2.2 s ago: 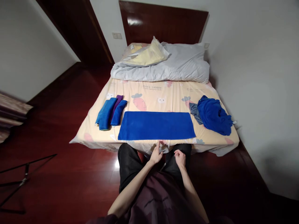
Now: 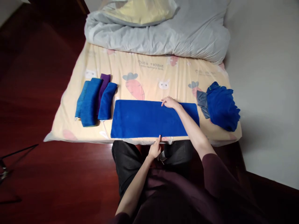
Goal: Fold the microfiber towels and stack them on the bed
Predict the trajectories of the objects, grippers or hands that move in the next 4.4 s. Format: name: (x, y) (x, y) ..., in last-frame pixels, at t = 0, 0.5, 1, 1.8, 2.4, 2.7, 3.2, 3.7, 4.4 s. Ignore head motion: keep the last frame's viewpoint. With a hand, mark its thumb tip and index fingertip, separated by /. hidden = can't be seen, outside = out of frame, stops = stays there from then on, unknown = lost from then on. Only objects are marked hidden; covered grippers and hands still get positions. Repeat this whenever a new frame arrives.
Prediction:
royal blue microfiber towel: (155, 119) (155, 119) (155, 119) (159, 119) (157, 123) (154, 126) (143, 120) (146, 120) (167, 147)
left hand: (159, 147)/(159, 135) (158, 147)/(160, 136) (158, 147)/(160, 136) (158, 149)/(159, 137) (154, 155)/(155, 144) (140, 157)/(142, 149) (91, 133)/(89, 120) (52, 121)/(59, 102) (121, 130)/(122, 123)
right hand: (165, 105)/(161, 107) (158, 106)/(159, 104) (158, 105)/(158, 104) (156, 101)/(159, 102) (159, 100)/(162, 102) (162, 97)/(163, 100) (179, 97)/(175, 86) (217, 102)/(210, 87) (219, 136)/(213, 124)

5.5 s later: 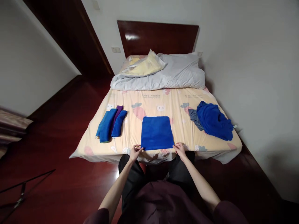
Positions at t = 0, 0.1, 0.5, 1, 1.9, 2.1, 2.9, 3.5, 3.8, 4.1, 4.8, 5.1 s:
left hand: (144, 147)/(141, 146) (144, 147)/(141, 146) (142, 153)/(141, 151) (142, 155)/(140, 153) (144, 126)/(140, 127) (144, 122)/(141, 124) (145, 122)/(145, 121) (143, 115)/(144, 115) (143, 115)/(142, 115) (144, 115)/(141, 114) (141, 146)/(140, 146) (142, 145)/(142, 145)
right hand: (172, 146)/(176, 145) (173, 146)/(177, 145) (176, 150)/(179, 151) (175, 150)/(178, 149) (170, 128)/(173, 129) (168, 122)/(170, 123) (166, 120)/(167, 119) (166, 113)/(167, 115) (166, 113)/(167, 115) (166, 113)/(168, 114) (172, 139)/(173, 140) (171, 141)/(172, 144)

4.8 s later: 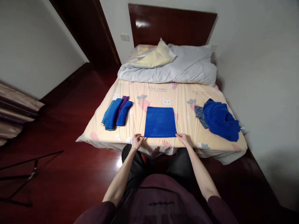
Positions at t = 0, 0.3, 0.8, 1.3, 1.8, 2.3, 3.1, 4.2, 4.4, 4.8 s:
left hand: (144, 138)/(143, 137) (145, 137)/(145, 137) (141, 140)/(142, 141) (152, 126)/(152, 119) (153, 132)/(153, 125) (147, 137)/(146, 130) (141, 133)/(142, 130) (157, 118)/(156, 112) (153, 128)/(153, 122) (141, 142)/(141, 136)
right hand: (175, 134)/(176, 135) (174, 136)/(175, 139) (176, 141)/(176, 145) (160, 128)/(161, 121) (157, 131)/(159, 124) (173, 136)/(176, 131) (181, 135)/(180, 131) (165, 117)/(166, 112) (166, 128)/(167, 122) (180, 140)/(179, 136)

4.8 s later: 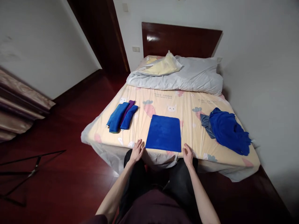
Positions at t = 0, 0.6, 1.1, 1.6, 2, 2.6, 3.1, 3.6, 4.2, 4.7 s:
left hand: (144, 147)/(144, 141) (148, 149)/(153, 144) (147, 145)/(150, 141) (147, 142)/(148, 141) (150, 143)/(149, 142) (148, 141)/(147, 142) (147, 141)/(146, 143) (147, 141)/(146, 142) (146, 141)/(146, 143) (146, 140)/(145, 139)
right hand: (184, 148)/(184, 144) (180, 152)/(176, 145) (179, 150)/(175, 144) (178, 147)/(177, 145) (179, 146)/(179, 145) (179, 146)/(179, 147) (179, 146)/(180, 148) (180, 146)/(180, 147) (180, 145)/(180, 147) (181, 145)/(182, 145)

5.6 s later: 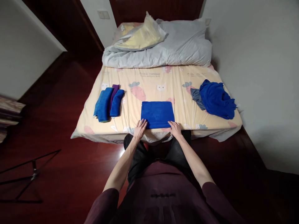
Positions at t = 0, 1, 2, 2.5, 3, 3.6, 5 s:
left hand: (144, 128)/(149, 122) (143, 125)/(144, 122) (141, 124)/(141, 124) (140, 124)/(140, 124) (141, 124)/(140, 124) (139, 127)/(140, 122) (140, 128)/(142, 124)
right hand: (171, 128)/(167, 122) (173, 124)/(171, 121) (173, 122)/(173, 123) (172, 121)/(173, 124) (172, 121)/(173, 123) (177, 122)/(175, 120) (175, 127)/(171, 123)

